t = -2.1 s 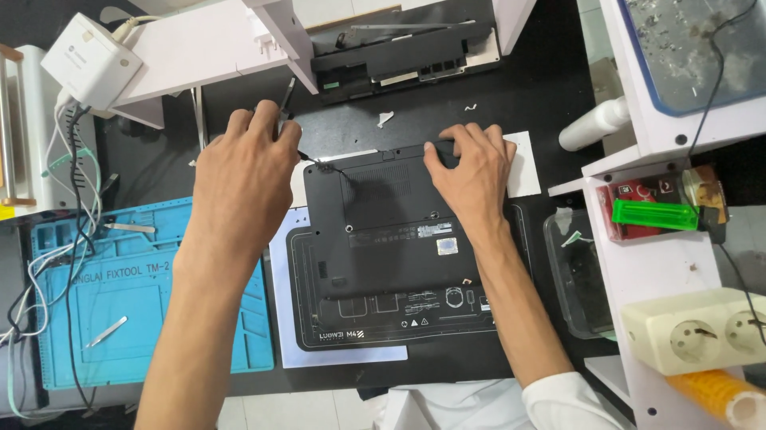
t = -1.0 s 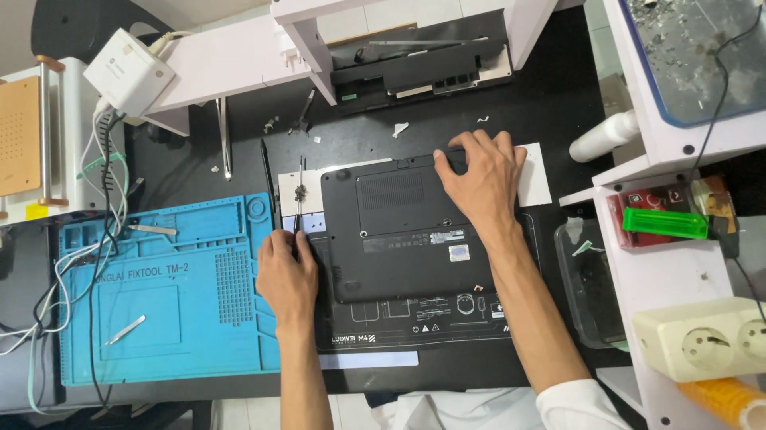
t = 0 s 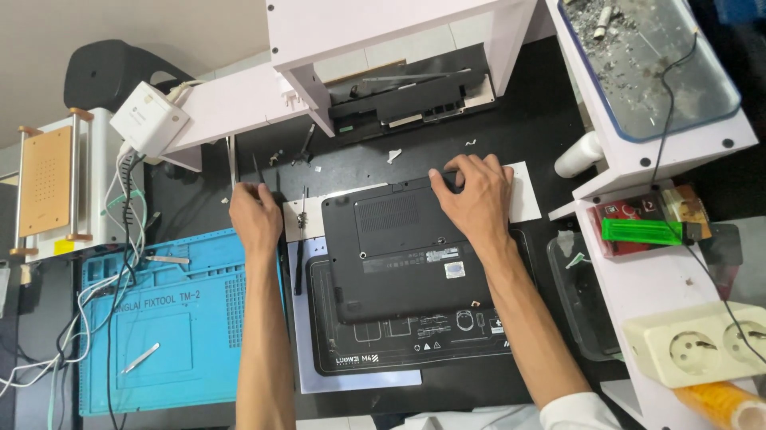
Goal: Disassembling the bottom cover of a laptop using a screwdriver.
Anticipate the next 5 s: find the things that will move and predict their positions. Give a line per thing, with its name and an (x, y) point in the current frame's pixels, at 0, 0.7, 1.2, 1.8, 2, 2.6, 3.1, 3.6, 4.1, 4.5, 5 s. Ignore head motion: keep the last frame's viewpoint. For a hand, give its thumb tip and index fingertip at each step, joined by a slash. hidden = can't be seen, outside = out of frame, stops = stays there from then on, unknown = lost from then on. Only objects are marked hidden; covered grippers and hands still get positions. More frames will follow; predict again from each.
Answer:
black pointed pry tool: (260, 182) (387, 166) (438, 153) (445, 141) (444, 141) (426, 132) (262, 203) (266, 220) stops
left hand: (263, 186)/(259, 190) (389, 169)/(387, 164) (439, 156)/(427, 150) (446, 146)/(442, 140) (445, 145)/(440, 140) (426, 134)/(423, 130) (260, 208)/(256, 213) (401, 207)/(391, 189) (418, 205)/(406, 188) stops
right hand: (434, 174)/(448, 173) (470, 154)/(457, 158) (500, 143)/(469, 141) (481, 149)/(464, 151) (473, 150)/(459, 156) (448, 163)/(454, 168) (431, 181)/(451, 181) (437, 167)/(454, 180) (476, 176)/(494, 162) (489, 176)/(502, 176) (490, 175)/(495, 172)

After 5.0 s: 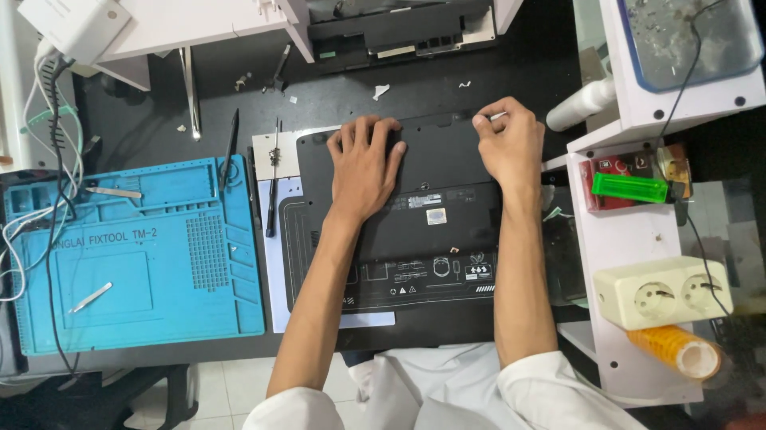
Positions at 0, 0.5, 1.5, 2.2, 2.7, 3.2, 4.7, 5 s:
black-handled screwdriver: (273, 180) (273, 180) (273, 180) (273, 180) (273, 180) (273, 180) (233, 171) (249, 158)
left hand: (402, 147)/(395, 127) (401, 148)/(395, 128) (440, 173)/(416, 127) (475, 173)/(449, 123) (461, 168)/(438, 116) (394, 213)/(347, 157) (228, 177)/(226, 169) (242, 162)/(242, 155)
right hand: (479, 119)/(484, 117) (465, 126)/(478, 114) (470, 132)/(479, 114) (470, 128)/(484, 111) (471, 125)/(480, 118) (479, 132)/(467, 126) (474, 139)/(464, 97) (473, 140)/(463, 98)

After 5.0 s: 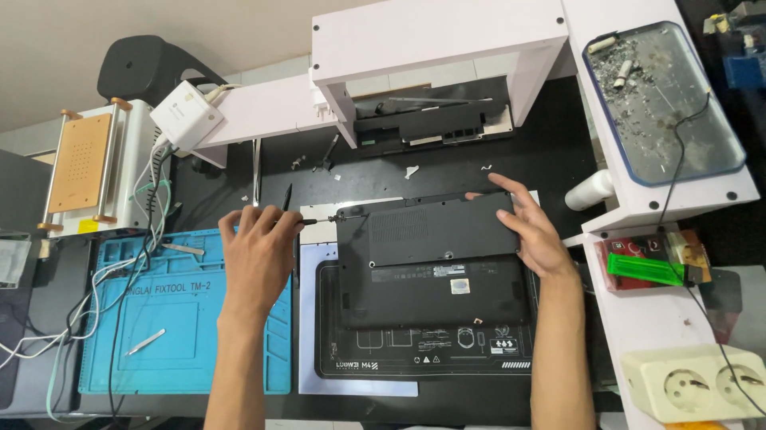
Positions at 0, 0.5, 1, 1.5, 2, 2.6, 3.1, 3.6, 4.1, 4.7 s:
black-handled screwdriver: (302, 222) (333, 204) (356, 199) (356, 199) (355, 202) (347, 198) (349, 200) (358, 207) stops
left hand: (295, 226)/(296, 220) (326, 209)/(331, 199) (337, 195)/(342, 188) (340, 193)/(340, 190) (346, 197)/(347, 178) (329, 191)/(329, 186) (325, 197)/(333, 186) (341, 195)/(342, 193) (336, 192)/(334, 192) (335, 195)/(343, 182)

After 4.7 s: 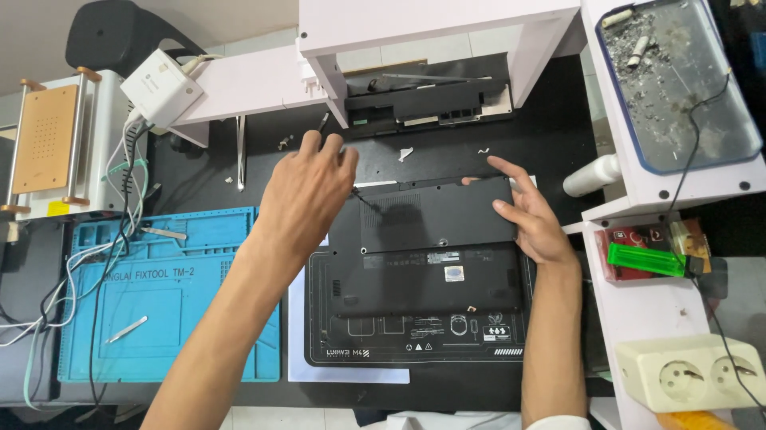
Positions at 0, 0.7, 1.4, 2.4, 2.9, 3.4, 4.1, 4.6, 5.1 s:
left hand: (326, 182)/(334, 168) (330, 176)/(328, 174) (324, 172)/(323, 174) (313, 187)/(318, 174) (323, 188)/(332, 171) (332, 179)/(321, 176) (334, 176)/(322, 167) (322, 182)/(322, 178) (322, 189)/(336, 168)

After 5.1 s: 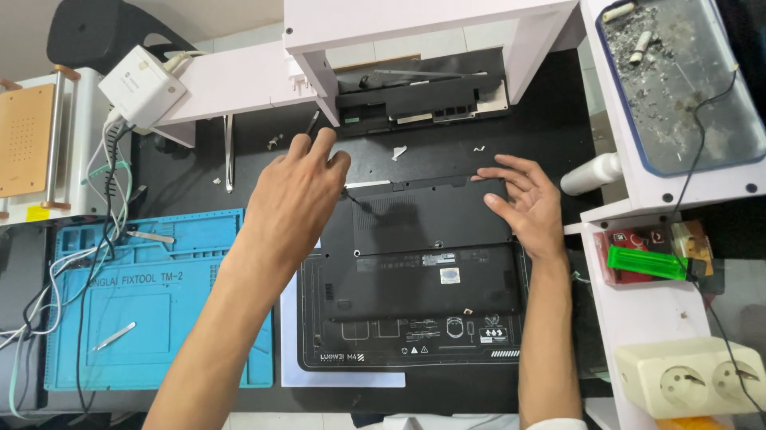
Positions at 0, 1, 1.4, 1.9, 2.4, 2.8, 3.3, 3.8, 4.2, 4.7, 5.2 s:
black-handled screwdriver: (342, 191) (338, 189) (341, 189) (335, 192) (339, 192) (339, 193) (337, 192) (336, 195) (334, 196) (328, 196) (323, 194)
left hand: (313, 192)/(327, 170) (310, 185)/(322, 167) (319, 177)/(324, 171) (313, 178)/(312, 188) (319, 184)/(322, 179) (314, 192)/(319, 182) (308, 193)/(316, 179) (312, 191)/(317, 186) (309, 190)/(314, 185) (326, 190)/(309, 193) (311, 189)/(303, 190)

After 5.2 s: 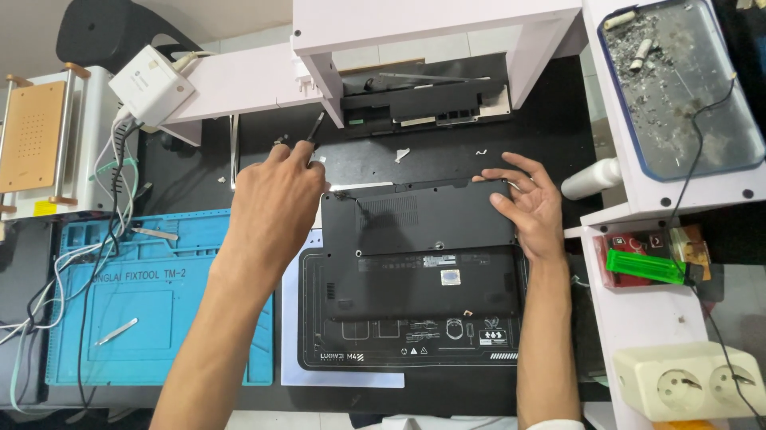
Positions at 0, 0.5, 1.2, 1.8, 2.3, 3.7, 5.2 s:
black-handled screwdriver: (327, 191) (327, 192) (322, 186) (325, 187) (321, 186) (326, 219) (297, 244)
black laptop bottom cover panel: (434, 219) (433, 217) (433, 214) (434, 209) (433, 209) (437, 199) (449, 239)
left hand: (315, 186)/(307, 187) (316, 184)/(307, 188) (320, 180)/(304, 180) (320, 182)/(314, 167) (317, 181)/(308, 169) (318, 240)/(346, 248) (358, 262)/(363, 254)
right hand: (491, 199)/(503, 155) (497, 207)/(503, 152) (476, 256)/(489, 155) (478, 242)/(496, 152) (482, 239)/(499, 153) (504, 202)/(506, 150) (526, 208)/(511, 170)

